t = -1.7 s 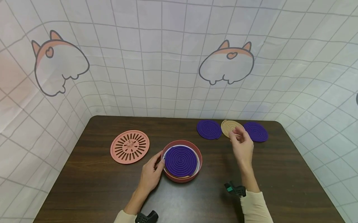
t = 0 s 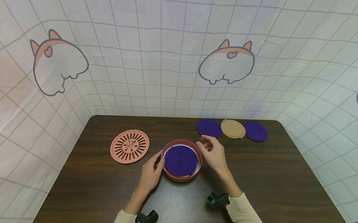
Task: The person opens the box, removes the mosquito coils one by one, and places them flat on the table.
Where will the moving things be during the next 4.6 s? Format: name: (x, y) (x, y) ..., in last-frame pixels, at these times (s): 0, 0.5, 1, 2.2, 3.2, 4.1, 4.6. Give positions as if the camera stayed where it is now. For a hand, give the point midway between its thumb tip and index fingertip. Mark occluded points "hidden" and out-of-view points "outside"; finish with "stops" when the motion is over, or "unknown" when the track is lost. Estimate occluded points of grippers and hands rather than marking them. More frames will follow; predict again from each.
purple mosquito coil: (181, 160) (181, 160) (180, 161) (178, 162) (178, 161) (179, 159) (184, 153)
right hand: (198, 139) (191, 145) (189, 149) (185, 152) (185, 152) (186, 151) (191, 147)

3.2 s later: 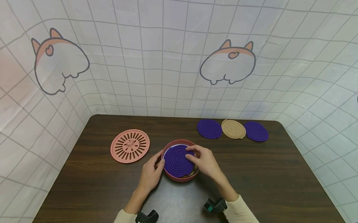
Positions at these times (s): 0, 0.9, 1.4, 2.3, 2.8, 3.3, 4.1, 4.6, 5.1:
purple mosquito coil: (178, 161) (180, 158) (185, 153) (204, 143) (214, 142) (218, 146) (213, 152) stops
right hand: (185, 152) (187, 151) (192, 147) (212, 140) (222, 139) (224, 143) (218, 149) stops

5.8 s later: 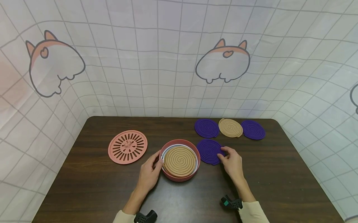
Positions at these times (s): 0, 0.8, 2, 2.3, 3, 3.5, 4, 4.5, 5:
right hand: (218, 149) (218, 145) (210, 135) (207, 135) (199, 139) (191, 143) (187, 148) (187, 150) (185, 153)

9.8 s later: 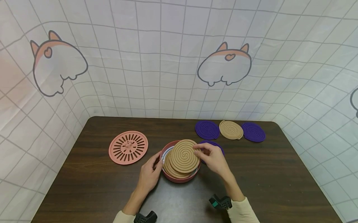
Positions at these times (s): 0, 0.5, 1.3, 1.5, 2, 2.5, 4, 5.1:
tan mosquito coil: (185, 155) (185, 156) (186, 156) (186, 155) (186, 156) (186, 156) (188, 154) (203, 147)
right hand: (193, 149) (193, 149) (194, 149) (194, 148) (194, 148) (194, 149) (197, 147) (212, 141)

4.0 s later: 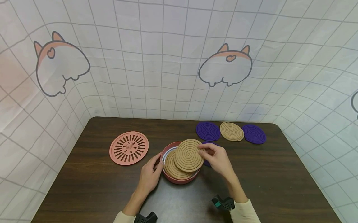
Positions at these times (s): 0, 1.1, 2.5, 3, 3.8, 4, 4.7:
tan mosquito coil: (189, 155) (204, 148) (222, 145) (228, 146) (233, 147) (234, 148) (236, 149)
right hand: (197, 148) (213, 142) (231, 140) (237, 142) (242, 143) (242, 144) (244, 145)

